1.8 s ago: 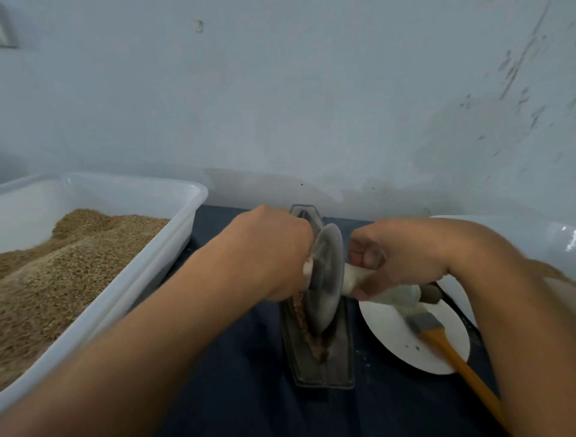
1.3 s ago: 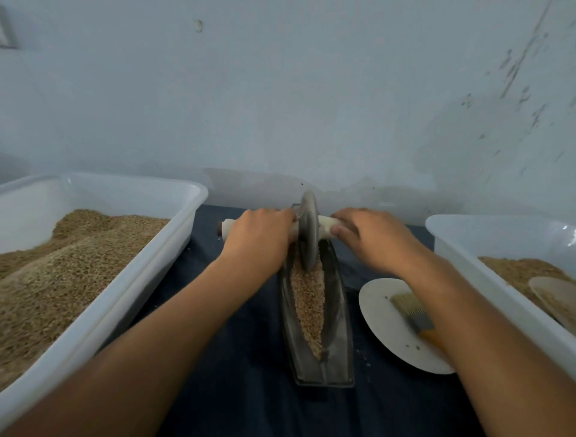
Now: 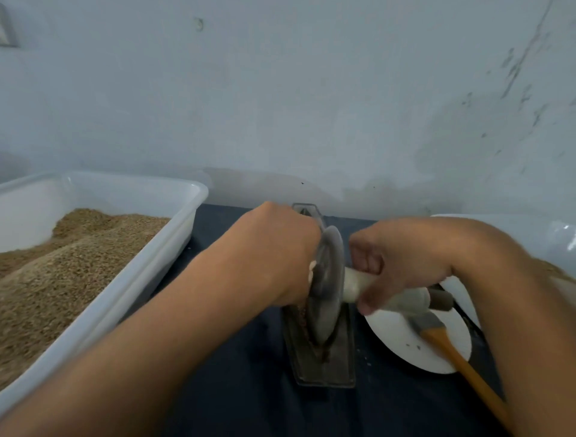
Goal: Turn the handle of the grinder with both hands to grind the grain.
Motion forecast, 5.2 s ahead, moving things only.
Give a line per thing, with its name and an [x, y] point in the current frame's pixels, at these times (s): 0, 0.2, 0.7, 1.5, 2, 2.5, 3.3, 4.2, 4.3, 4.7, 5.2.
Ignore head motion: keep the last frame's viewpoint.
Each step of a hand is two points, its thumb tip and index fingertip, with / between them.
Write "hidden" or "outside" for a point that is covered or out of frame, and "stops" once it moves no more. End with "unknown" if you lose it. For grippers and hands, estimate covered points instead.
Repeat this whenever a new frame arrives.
metal grinding wheel with white-wrapped handles: [327, 282] [326, 280] [312, 226] [315, 256] [312, 249] stops
left hand: [300, 270]/[292, 262] [304, 268]/[290, 261] [297, 226]/[301, 215] [271, 258]/[275, 234] [273, 251]/[274, 237] [274, 252]/[276, 236] [261, 255]/[262, 234] [275, 254]/[281, 232] [276, 255]/[283, 230] [274, 255]/[284, 235] [259, 254]/[264, 233]
right hand: [359, 315]/[363, 277] [355, 311]/[357, 275] [333, 234]/[335, 216] [350, 277]/[343, 256] [345, 262]/[338, 248] [339, 266]/[340, 252] [345, 275]/[347, 257] [359, 281]/[362, 262] [358, 279]/[361, 259] [351, 262]/[348, 250] [350, 271]/[344, 258]

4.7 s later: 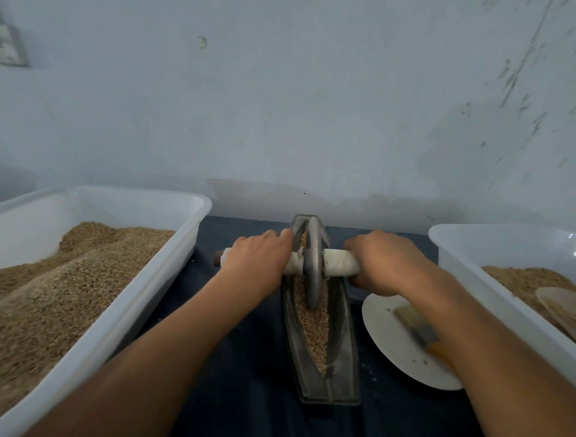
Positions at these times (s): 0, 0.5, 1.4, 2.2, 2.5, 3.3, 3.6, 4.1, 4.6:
metal grinding wheel with white-wrapped handles: [313, 262] [316, 262] [312, 250] [318, 252] [317, 246] [319, 262] [317, 244] [324, 275] [317, 255]
left hand: [278, 267]/[287, 247] [263, 266]/[268, 245] [261, 255]/[269, 245] [266, 249]/[270, 243] [267, 239]/[270, 240] [267, 259]/[273, 252] [271, 237]/[274, 233] [267, 276]/[273, 256] [267, 255]/[272, 247]
right hand: [355, 274]/[352, 262] [353, 282]/[347, 269] [345, 262]/[341, 250] [348, 277]/[349, 269] [347, 266]/[350, 258] [350, 280]/[345, 263] [346, 266]/[338, 250] [357, 293]/[356, 271] [347, 271]/[346, 253]

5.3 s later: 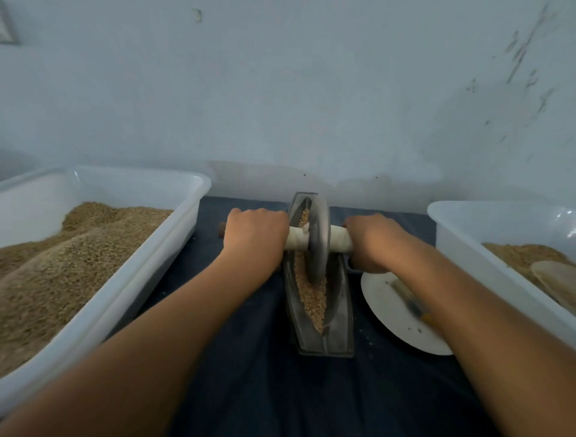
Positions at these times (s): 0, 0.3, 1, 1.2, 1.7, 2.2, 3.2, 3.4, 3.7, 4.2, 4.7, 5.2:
metal grinding wheel with white-wrapped handles: [319, 239] [318, 257] [317, 220] [316, 229] [324, 256] [316, 219] [316, 242] [316, 229] [310, 218] [317, 245] [319, 240] [317, 218]
left hand: [270, 242]/[276, 228] [266, 268]/[268, 245] [273, 223]/[278, 212] [268, 237]/[276, 223] [271, 268]/[275, 238] [271, 216]/[275, 200] [271, 253]/[274, 232] [272, 231]/[276, 209] [269, 230]/[273, 207] [270, 252]/[272, 234] [272, 237]/[276, 223] [277, 222]/[281, 201]
right hand: [351, 261]/[349, 241] [355, 274]/[358, 247] [355, 246]/[351, 241] [350, 249]/[347, 240] [359, 277]/[362, 252] [352, 236]/[349, 231] [352, 258]/[351, 237] [345, 244]/[345, 231] [350, 235]/[344, 226] [355, 266]/[352, 244] [350, 256]/[352, 232] [348, 238]/[346, 229]

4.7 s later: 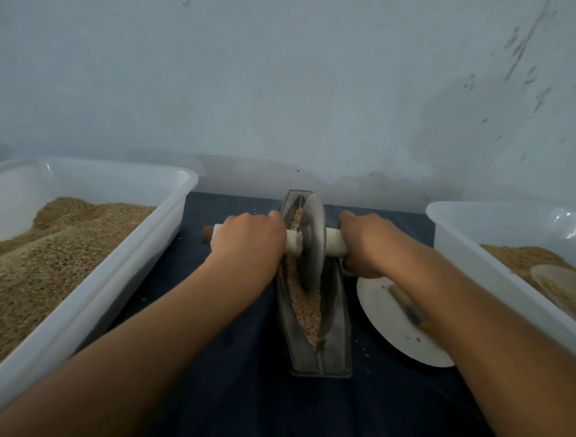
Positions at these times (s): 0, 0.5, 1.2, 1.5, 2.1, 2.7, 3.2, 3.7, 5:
metal grinding wheel with white-wrapped handles: [313, 241] [311, 218] [312, 246] [316, 219] [310, 261] [310, 220] [305, 260] [309, 232] [310, 222]
left hand: [263, 238]/[267, 223] [268, 222]/[273, 199] [257, 248]/[267, 234] [274, 208]/[280, 190] [264, 271]/[270, 250] [275, 220]/[284, 191] [271, 271]/[276, 245] [274, 240]/[282, 210] [268, 219]/[278, 199]
right hand: [345, 259]/[348, 233] [343, 240]/[341, 229] [348, 266]/[349, 239] [342, 244]/[342, 225] [362, 275]/[355, 253] [339, 236]/[339, 226] [357, 257]/[353, 253] [335, 245]/[337, 221] [339, 236]/[339, 212]

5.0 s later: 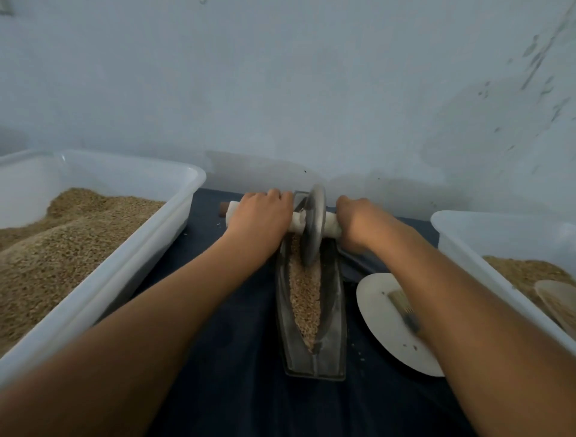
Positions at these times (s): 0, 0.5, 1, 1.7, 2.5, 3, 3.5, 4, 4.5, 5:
metal grinding wheel with white-wrapped handles: [314, 224] [312, 256] [311, 233] [316, 269] [315, 234] [313, 252] [314, 229] [312, 250] [317, 224] [313, 255]
left hand: [273, 219]/[284, 200] [268, 254]/[277, 236] [268, 232]/[277, 217] [264, 268]/[277, 241] [275, 225]/[280, 213] [267, 255]/[276, 229] [275, 224]/[280, 210] [263, 252]/[272, 236] [274, 217]/[281, 203] [264, 260]/[273, 243]
right hand: [342, 240]/[343, 216] [352, 274]/[352, 253] [344, 244]/[343, 222] [367, 272]/[363, 259] [347, 250]/[345, 231] [351, 266]/[349, 244] [344, 248]/[344, 228] [352, 263]/[351, 243] [342, 245]/[345, 227] [355, 266]/[350, 255]

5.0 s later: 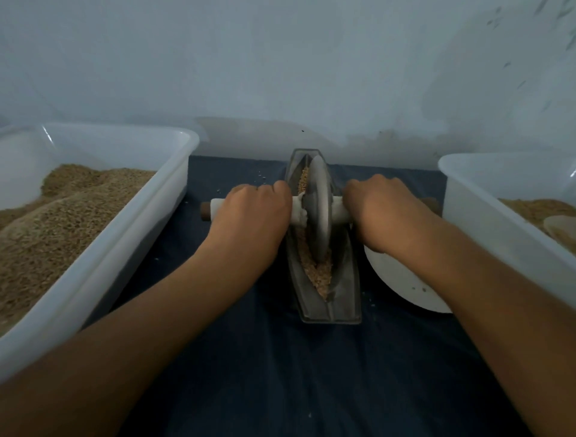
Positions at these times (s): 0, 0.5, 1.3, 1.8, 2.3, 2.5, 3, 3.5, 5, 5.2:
metal grinding wheel with white-wrapped handles: [319, 209] [315, 180] [316, 186] [319, 206] [316, 197] [318, 176] [322, 218] [316, 181] [319, 200] [326, 219]
left hand: [269, 219]/[276, 200] [272, 176]/[277, 164] [269, 184]/[275, 171] [271, 212]/[275, 195] [267, 199]/[273, 183] [271, 172]/[277, 160] [267, 223]/[274, 203] [270, 185]/[278, 166] [272, 205]/[279, 184] [277, 221]/[287, 185]
right hand: [362, 217]/[357, 206] [350, 192]/[346, 176] [349, 195]/[345, 172] [358, 215]/[356, 198] [354, 203]/[348, 189] [347, 195]/[346, 174] [367, 218]/[357, 211] [345, 188]/[332, 158] [356, 212]/[349, 189] [366, 223]/[361, 210]

